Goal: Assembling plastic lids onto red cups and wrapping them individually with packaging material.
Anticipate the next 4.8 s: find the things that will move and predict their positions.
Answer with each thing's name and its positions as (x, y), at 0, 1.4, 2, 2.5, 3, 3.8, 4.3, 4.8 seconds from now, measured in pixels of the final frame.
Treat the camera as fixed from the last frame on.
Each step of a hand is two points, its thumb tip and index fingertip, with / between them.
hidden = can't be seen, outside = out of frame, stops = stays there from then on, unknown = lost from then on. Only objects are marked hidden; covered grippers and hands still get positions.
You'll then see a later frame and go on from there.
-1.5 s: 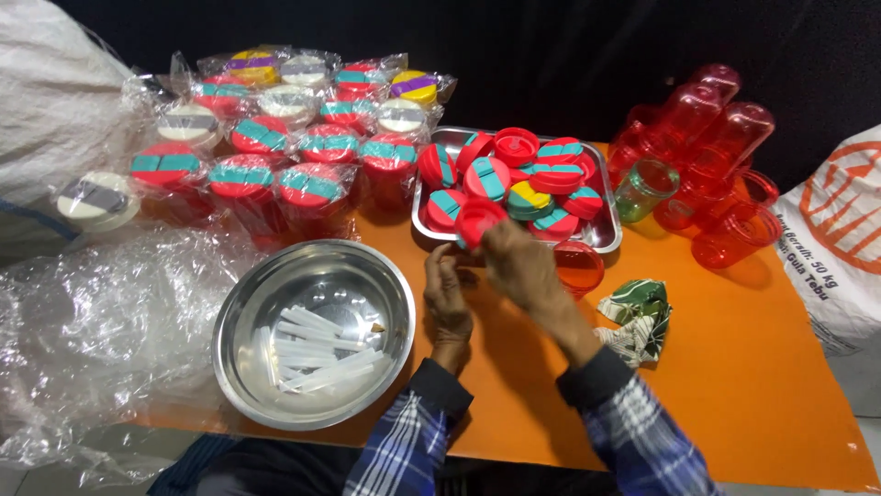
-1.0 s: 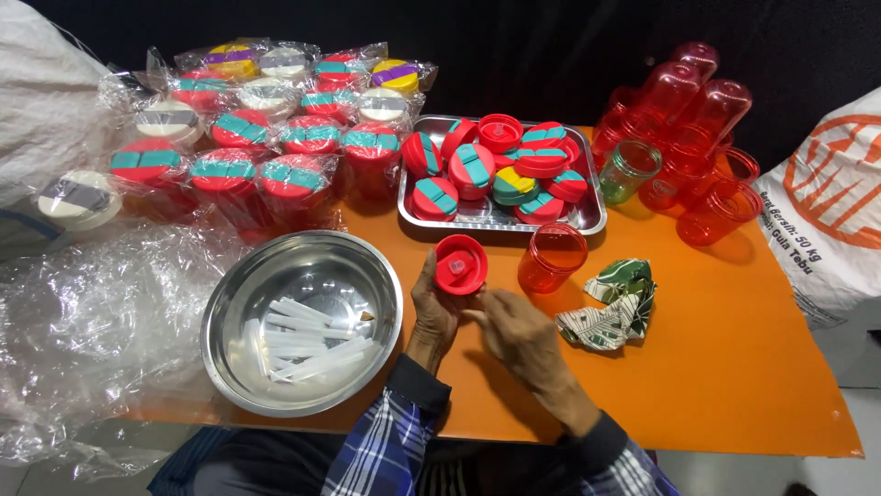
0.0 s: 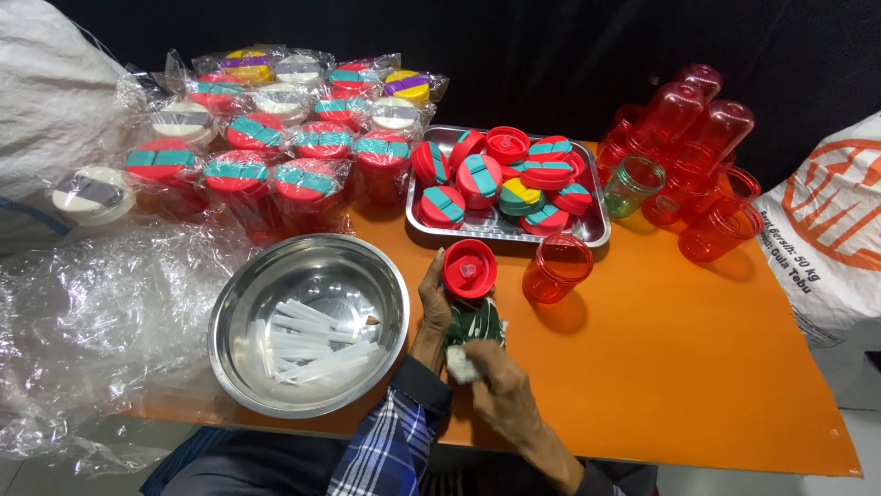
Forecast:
red plastic lid: (469, 269) (457, 251) (462, 257) (458, 253) (466, 256) (471, 264) (458, 268) (443, 272)
green and white patterned cloth: (474, 335) (462, 277) (468, 286) (450, 284) (471, 274) (475, 272) (455, 236) (455, 247)
left hand: (441, 254)/(452, 250) (436, 246)/(456, 243) (458, 256)/(470, 237) (445, 252)/(468, 246) (459, 251)/(478, 242) (451, 253)/(473, 249) (432, 247)/(458, 243) (424, 255)/(448, 249)
right hand: (486, 379)/(466, 353) (454, 268)/(479, 239) (473, 264)/(474, 258) (450, 290)/(452, 261) (471, 283)/(470, 261) (470, 286)/(463, 274) (472, 287)/(449, 259) (459, 299)/(451, 271)

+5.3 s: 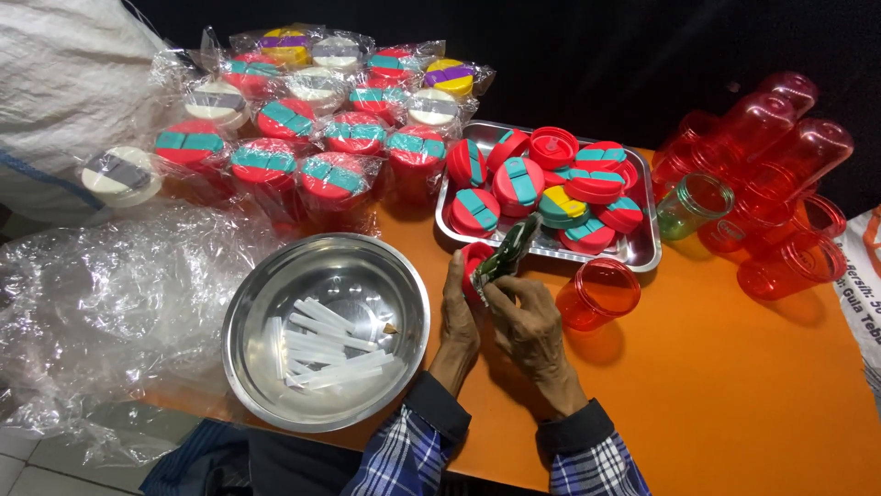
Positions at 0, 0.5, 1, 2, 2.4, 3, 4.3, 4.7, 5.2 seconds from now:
red plastic lid: (478, 271) (475, 271) (490, 272) (480, 266) (475, 276) (484, 275) (500, 312) (480, 320) (482, 312)
green and white patterned cloth: (507, 255) (492, 282) (493, 302) (476, 284) (493, 297) (551, 353) (621, 339) stops
left hand: (459, 253)/(481, 248) (455, 256)/(484, 253) (486, 265)/(502, 251) (457, 253)/(484, 256) (443, 253)/(469, 259) (449, 259)/(480, 252) (530, 336)/(475, 275) (484, 356)/(458, 304) unknown
right hand: (496, 299)/(484, 290) (483, 289)/(501, 268) (496, 281)/(506, 252) (471, 303)/(482, 274) (502, 302)/(492, 287) (571, 356)/(568, 354) (554, 370)/(569, 355) (475, 362)/(470, 350) (354, 303)/(343, 295)

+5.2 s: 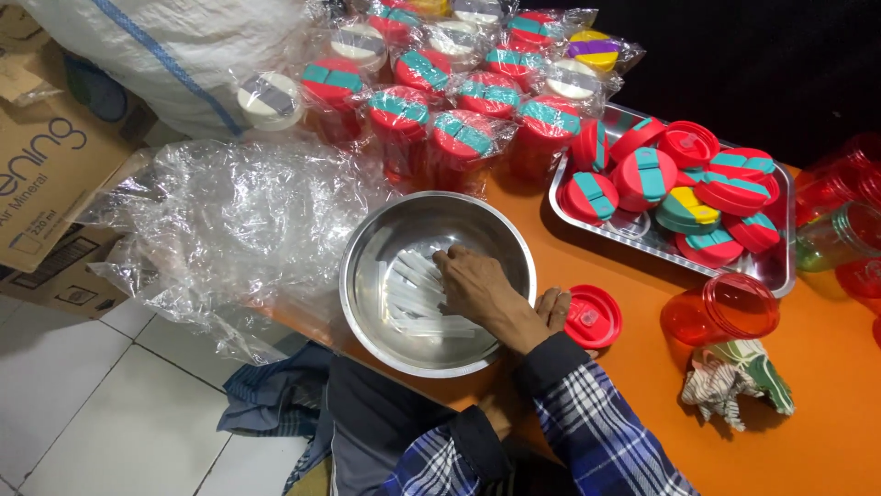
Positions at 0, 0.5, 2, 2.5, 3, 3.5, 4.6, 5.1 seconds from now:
red plastic lid: (596, 320) (596, 312) (587, 298) (590, 300) stops
right hand: (457, 279)/(446, 269) (452, 271)/(442, 258) (621, 295)/(619, 278) (621, 295)/(618, 280) (615, 295)/(614, 283) (610, 295)/(611, 284) (605, 295)/(614, 296) (607, 296)/(614, 293)

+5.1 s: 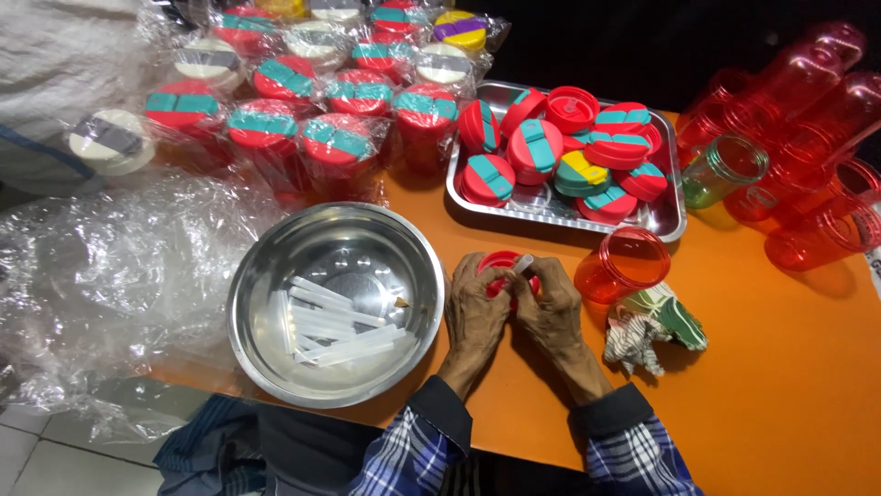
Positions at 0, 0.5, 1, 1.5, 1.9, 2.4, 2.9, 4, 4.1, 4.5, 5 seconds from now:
right hand: (513, 272)/(519, 268) (509, 277)/(510, 268) (512, 275)/(516, 273) (519, 275)/(521, 247) (517, 276)/(512, 251) (513, 272)/(513, 267) (509, 271)/(519, 275) (508, 273)/(519, 276) (508, 273)/(518, 276) (510, 271)/(521, 273) (507, 276)/(522, 270)

